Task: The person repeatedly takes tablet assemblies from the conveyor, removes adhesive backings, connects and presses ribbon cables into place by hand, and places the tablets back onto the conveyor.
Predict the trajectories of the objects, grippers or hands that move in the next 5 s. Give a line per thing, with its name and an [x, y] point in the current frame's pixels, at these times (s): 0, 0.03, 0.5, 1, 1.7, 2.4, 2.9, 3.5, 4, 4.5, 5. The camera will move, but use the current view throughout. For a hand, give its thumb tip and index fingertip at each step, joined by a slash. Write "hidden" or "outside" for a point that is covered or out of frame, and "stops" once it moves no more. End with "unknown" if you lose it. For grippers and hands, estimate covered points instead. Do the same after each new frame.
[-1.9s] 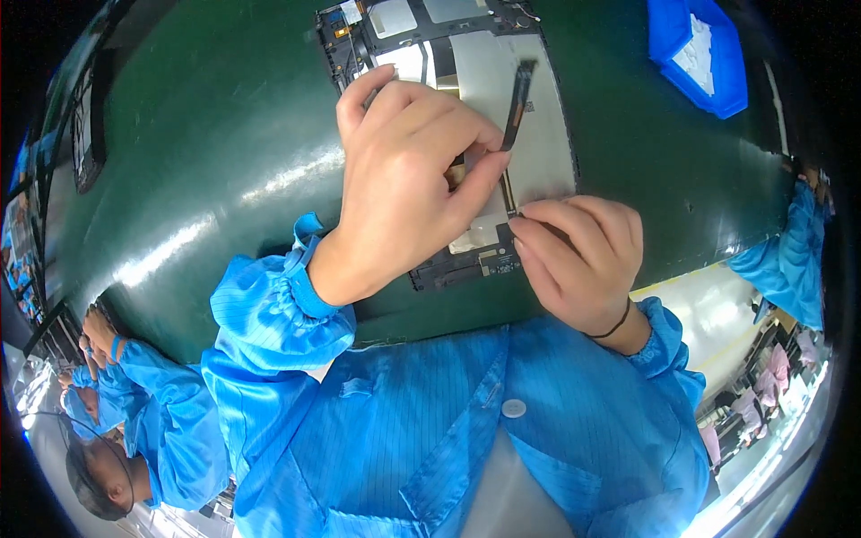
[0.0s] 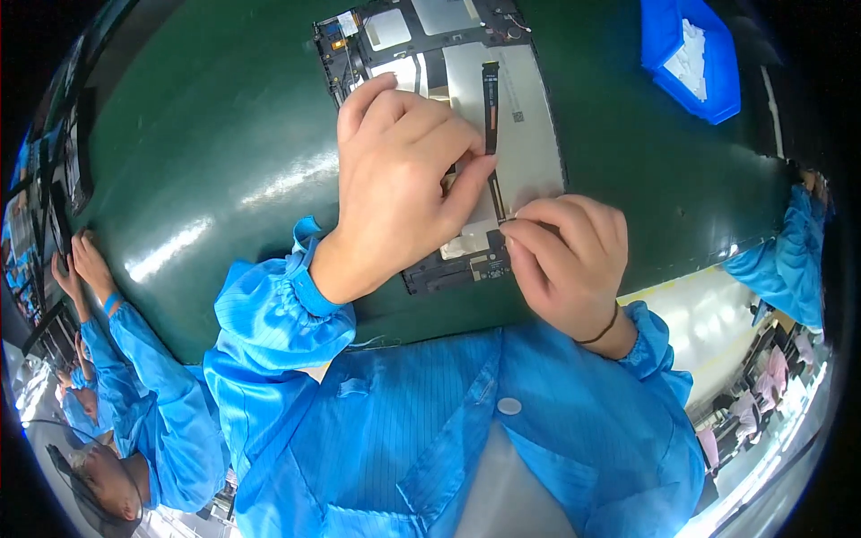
tablet assembly: [447, 141] [447, 141] [447, 141] [447, 141] [437, 137] [464, 101] outside hidden hidden hidden hidden
narrow black ribbon cable: [491, 145] [494, 147] [491, 146] [494, 152] [476, 128] [496, 127] hidden hidden hidden hidden hidden
left hand: [481, 160]/[467, 150] [484, 162]/[472, 152] [478, 160]/[465, 149] [476, 161]/[466, 151] [448, 149]/[433, 48] [443, 218]/[375, 132] [311, 131]/[281, 82] [427, 174]/[436, 174] [457, 179]/[466, 192] [479, 184]/[488, 188] [514, 181]/[528, 184]

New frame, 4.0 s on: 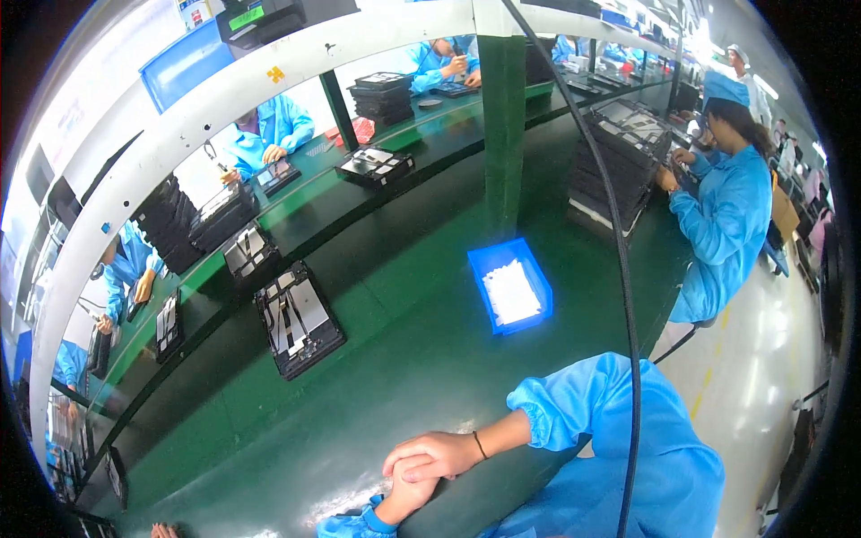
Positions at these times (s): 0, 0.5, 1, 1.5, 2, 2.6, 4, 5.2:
left hand: [438, 464]/[448, 468] [450, 461]/[457, 461] [470, 450]/[479, 446] [480, 437]/[489, 434] [484, 433]/[492, 430] [488, 425]/[497, 422] [501, 387]/[508, 386] [508, 366]/[514, 365]
right hand: [407, 481]/[393, 475] [422, 479]/[399, 471] [446, 463]/[420, 458] unknown

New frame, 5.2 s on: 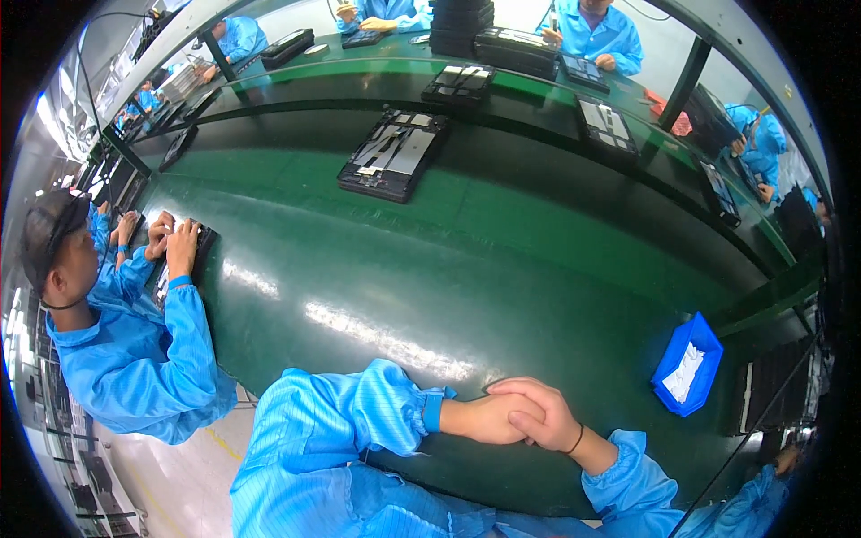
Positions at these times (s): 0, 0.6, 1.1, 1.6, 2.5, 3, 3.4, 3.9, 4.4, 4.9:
left hand: [534, 428]/[538, 434] [554, 419]/[558, 425] [549, 426]/[558, 429] [544, 420]/[551, 425] [540, 415]/[547, 421] [539, 402]/[540, 409] [536, 396]/[535, 402] [536, 400]/[533, 404] [539, 406]/[539, 409] [536, 410]/[538, 412]

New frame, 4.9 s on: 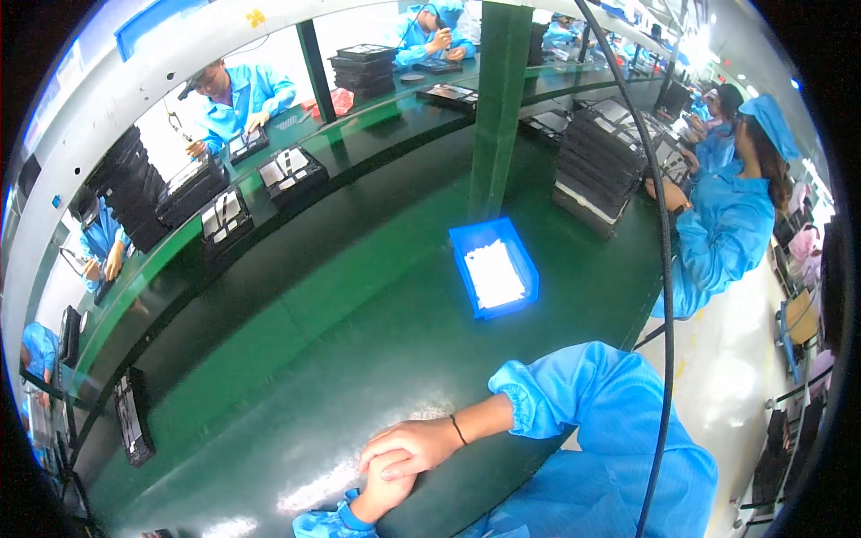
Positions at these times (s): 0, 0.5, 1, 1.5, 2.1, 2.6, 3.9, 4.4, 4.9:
left hand: [415, 459]/[419, 457] [417, 458]/[423, 456] [420, 456]/[425, 457] [414, 463]/[422, 457] [412, 464]/[423, 459] [406, 467]/[416, 465] [395, 473]/[406, 471] stops

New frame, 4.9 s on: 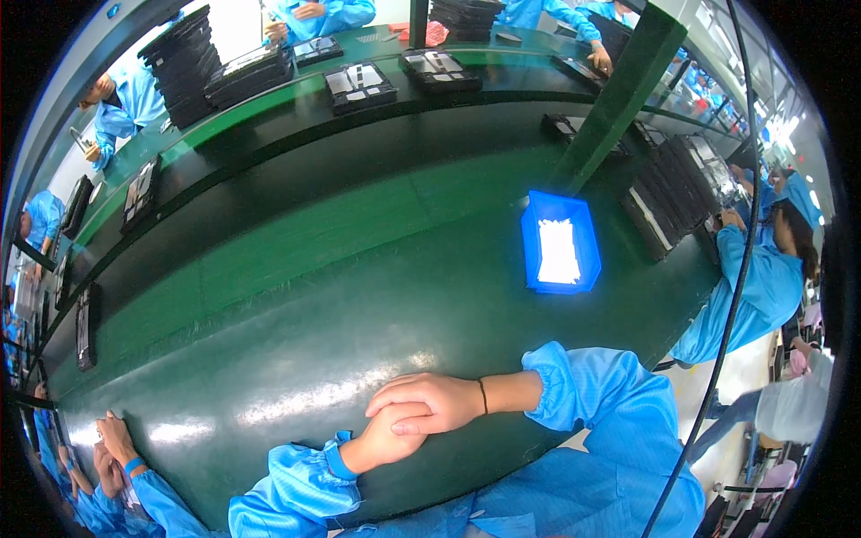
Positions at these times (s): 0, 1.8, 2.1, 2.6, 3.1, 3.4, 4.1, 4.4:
tablet assembly: [576, 132] [576, 132] [576, 132] [576, 132] [576, 132] [588, 135] [469, 129] [379, 168]
left hand: [424, 421]/[438, 420] [427, 422]/[440, 422] [425, 421]/[438, 421] [479, 343]/[489, 349] [512, 158]/[505, 170] [512, 150]/[487, 153] [379, 127]/[383, 125] [281, 174]/[290, 172]

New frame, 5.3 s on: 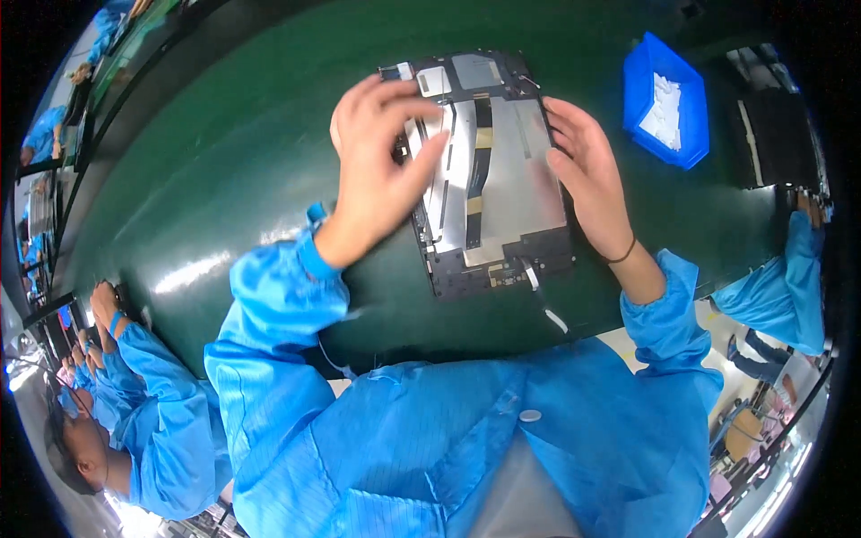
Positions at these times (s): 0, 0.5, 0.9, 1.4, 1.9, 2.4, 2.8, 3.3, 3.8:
tablet assembly: [484, 168] [467, 158] [467, 158] [467, 158] [467, 158] [468, 166] [455, 154] stops
wide black ribbon cable: [479, 171] [485, 273] [488, 299] [484, 171] [467, 168] [470, 167] [451, 157] stops
narrow black ribbon cable: [542, 299] [542, 299] [542, 299] [542, 299] [542, 299] [542, 299] [542, 299] [539, 302] [525, 311]
white adhesive backing strip: hidden hidden [494, 210] [668, 97] hidden hidden hidden hidden hidden
left hand: [442, 142]/[435, 111] [446, 246]/[464, 248] [449, 274]/[466, 268] [474, 183]/[471, 170] [453, 173]/[447, 117] [442, 156]/[424, 93] [494, 250]/[511, 250] [489, 284]/[518, 280] [474, 266]/[505, 268]
right hand: [550, 153]/[548, 103] [505, 219]/[492, 201] [517, 183]/[518, 176] [663, 129]/[665, 104] [509, 249]/[477, 201] [544, 226]/[506, 205] [542, 267]/[529, 257] [522, 251]/[513, 240] [517, 254]/[505, 240]

